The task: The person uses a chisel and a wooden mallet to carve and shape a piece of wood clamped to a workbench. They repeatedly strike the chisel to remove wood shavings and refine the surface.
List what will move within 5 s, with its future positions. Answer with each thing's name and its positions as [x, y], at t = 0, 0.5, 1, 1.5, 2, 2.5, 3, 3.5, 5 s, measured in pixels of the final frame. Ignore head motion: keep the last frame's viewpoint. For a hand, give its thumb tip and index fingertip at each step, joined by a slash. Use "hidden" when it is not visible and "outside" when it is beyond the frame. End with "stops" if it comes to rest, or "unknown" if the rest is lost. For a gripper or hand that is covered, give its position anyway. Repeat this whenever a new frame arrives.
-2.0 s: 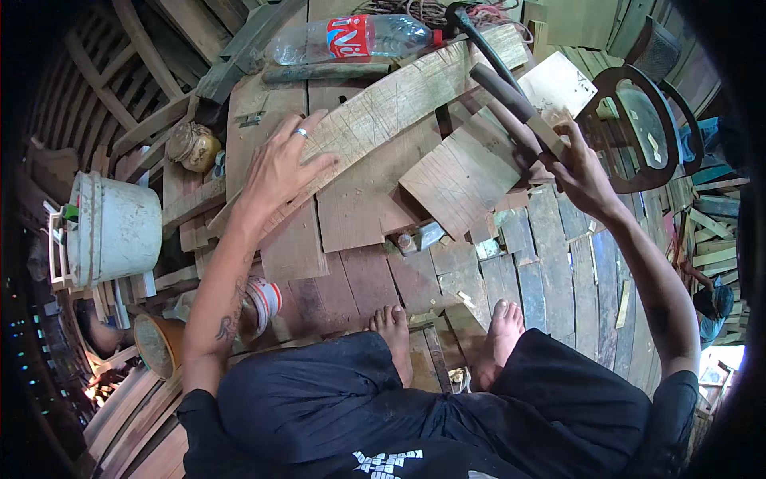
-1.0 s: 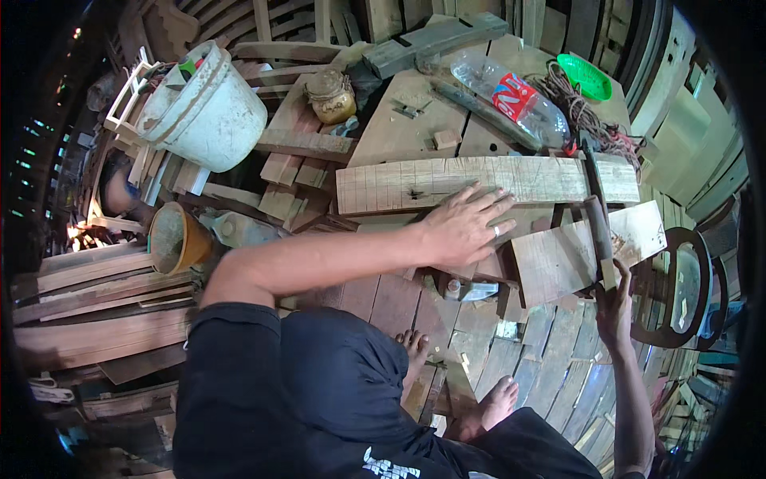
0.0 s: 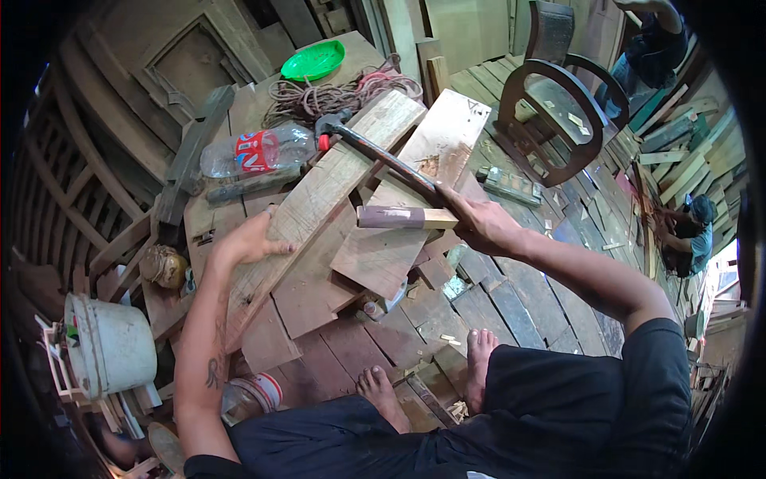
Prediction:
long curved wooden plank: [311, 206] [318, 205] [341, 215] [344, 220] [347, 225] [340, 225] [350, 228] [369, 232] [383, 237]
black claw hammer: [383, 157] [384, 149] [416, 148] [414, 158] [416, 154] [406, 145] [391, 102] [352, 120] [355, 124]
wooden sanding stick: [409, 218] [437, 171] [482, 151] [473, 175] [466, 170] [446, 155] [415, 89] [327, 114] [423, 212]
left hand: [294, 252]/[282, 210] [301, 259]/[271, 215] [331, 257]/[310, 228] [342, 254]/[327, 221] [345, 254]/[329, 218] [338, 248]/[320, 220] [351, 250]/[331, 225] [364, 260]/[347, 228] [384, 256]/[370, 206]
right hand: [461, 227]/[443, 181] [462, 212]/[463, 198] [491, 192]/[497, 191] [491, 213]/[496, 204] [479, 205]/[490, 188] [473, 195]/[476, 172] [412, 128]/[419, 128] [346, 146]/[360, 136] [466, 234]/[440, 200]

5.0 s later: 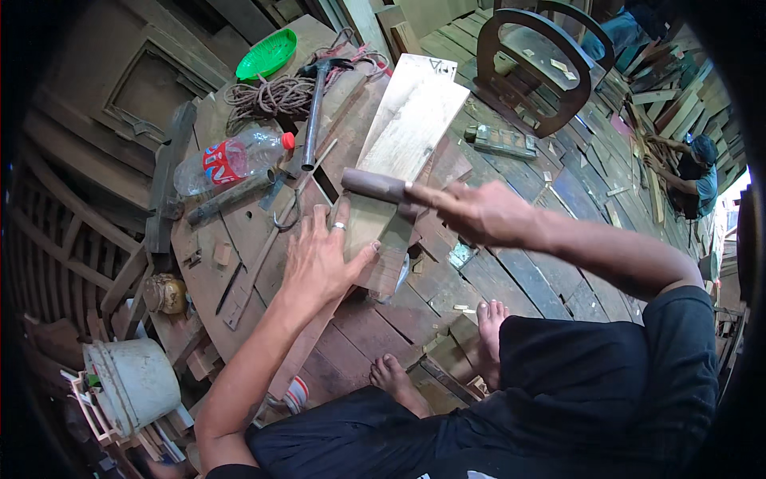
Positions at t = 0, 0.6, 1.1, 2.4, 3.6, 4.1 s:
long curved wooden plank: [365, 225] [371, 224] [373, 220] [384, 225] [384, 230] [388, 225]
wooden sanding stick: [403, 192] [469, 110] [461, 111] [443, 119] [435, 176] [471, 117]
left hand: [370, 246]/[346, 195] [380, 247]/[335, 194] [383, 251]/[337, 198] [405, 261]/[353, 190] [398, 261]/[342, 215] [404, 256]/[348, 206]
right hand: [455, 208]/[419, 176] [490, 153]/[472, 112] [487, 138]/[474, 105] [467, 157]/[444, 117] [471, 179]/[438, 160] [494, 157]/[473, 126]

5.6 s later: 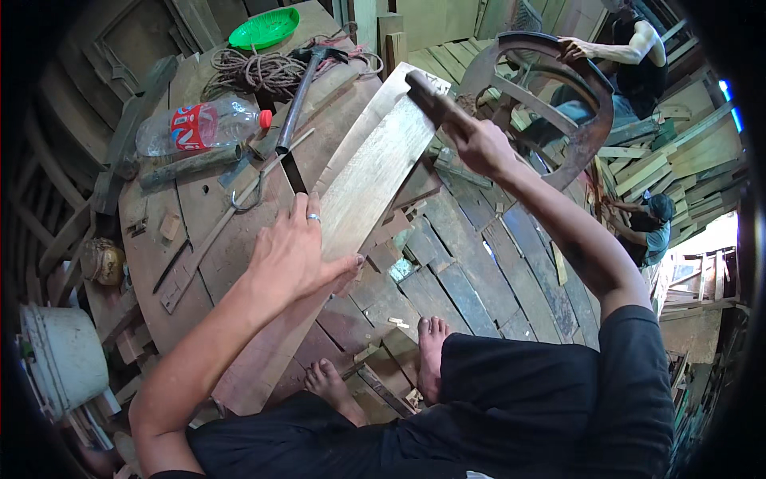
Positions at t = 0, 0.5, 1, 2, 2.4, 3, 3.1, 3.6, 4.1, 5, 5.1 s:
wooden sanding stick: [444, 105] [391, 179] [425, 129] [389, 182] [427, 152] [411, 193] [462, 116] [389, 191] [442, 114] [418, 131] [413, 137]
left hand: [351, 261]/[304, 202] [347, 263]/[300, 201] [352, 261]/[303, 205] [353, 262]/[304, 224] [353, 262]/[302, 216] [349, 263]/[301, 211] [354, 260]/[306, 211] [354, 264]/[303, 208] [360, 260]/[308, 219] [353, 260]/[305, 211] [354, 258]/[305, 209]
right hand: [440, 139]/[425, 108] [435, 179]/[405, 161] [445, 163]/[429, 144] [434, 189]/[404, 158] [453, 178]/[432, 154] [448, 203]/[417, 187] [460, 165]/[444, 136] [432, 199]/[400, 173] [451, 155]/[442, 123] [442, 176]/[416, 148] [437, 179]/[414, 144]

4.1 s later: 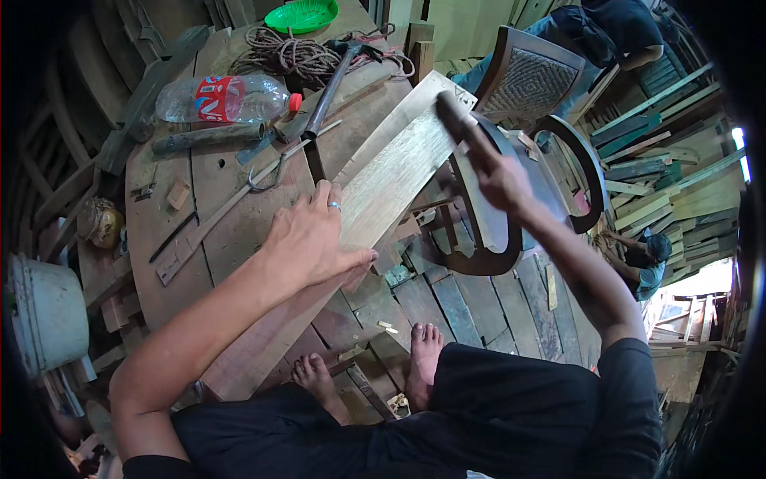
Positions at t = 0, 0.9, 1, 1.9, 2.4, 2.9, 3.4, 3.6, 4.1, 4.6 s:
wooden sanding stick: [466, 126] [442, 139] [435, 144] [427, 144] [384, 199] [445, 132] [404, 183] [453, 133] [412, 180] [473, 128]
left hand: [370, 256]/[322, 209] [363, 255]/[321, 200] [364, 253]/[321, 198] [366, 258]/[325, 192] [361, 258]/[316, 206] [366, 255]/[324, 191] [364, 260]/[323, 197] [367, 259]/[325, 198] [366, 261]/[322, 195] [366, 258]/[325, 191]
right hand: [469, 167]/[464, 135] [458, 185]/[438, 154] [452, 188]/[436, 150] [450, 172]/[435, 129] [422, 220]/[392, 189] [447, 176]/[434, 131] [434, 205]/[417, 165] [458, 181]/[443, 138] [445, 201]/[425, 165] [472, 171]/[459, 135]

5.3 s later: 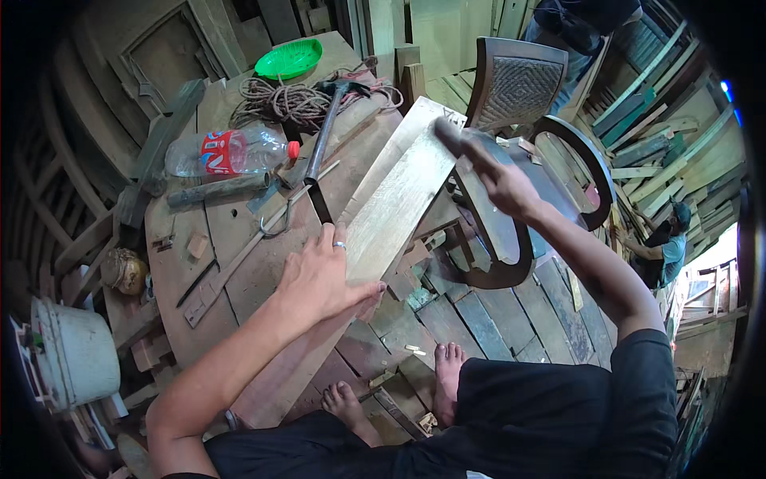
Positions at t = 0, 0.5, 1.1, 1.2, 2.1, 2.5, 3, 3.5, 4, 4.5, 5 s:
wooden sanding stick: [464, 147] [426, 199] [456, 178] [425, 222] [452, 137] [435, 157] [391, 209] [452, 139] [426, 173] [400, 229] [455, 155]
right hand: [472, 186]/[456, 150] [461, 215]/[436, 182] [475, 211]/[465, 175] [462, 233]/[439, 204] [464, 178]/[455, 166] [453, 185]/[439, 172] [430, 217]/[397, 197] [461, 177]/[445, 161] [459, 198]/[435, 169] [447, 231]/[413, 205] [469, 192]/[445, 171]

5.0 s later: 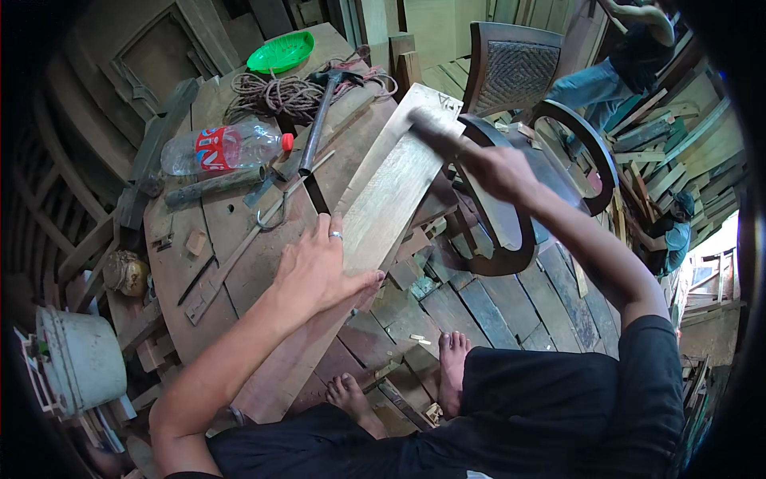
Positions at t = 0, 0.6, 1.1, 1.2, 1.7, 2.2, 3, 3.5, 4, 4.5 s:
wooden sanding stick: [451, 140] [386, 211] [405, 189] [453, 128] [453, 138] [421, 182] [437, 141] [386, 208] [432, 166] [454, 123]
right hand: [467, 178]/[442, 157] [432, 219]/[401, 195] [439, 210]/[412, 186] [459, 169]/[445, 146] [460, 178]/[441, 147] [447, 208]/[426, 174] [444, 177]/[433, 164] [432, 212]/[401, 187] [456, 196]/[434, 171] [463, 171]/[448, 148]

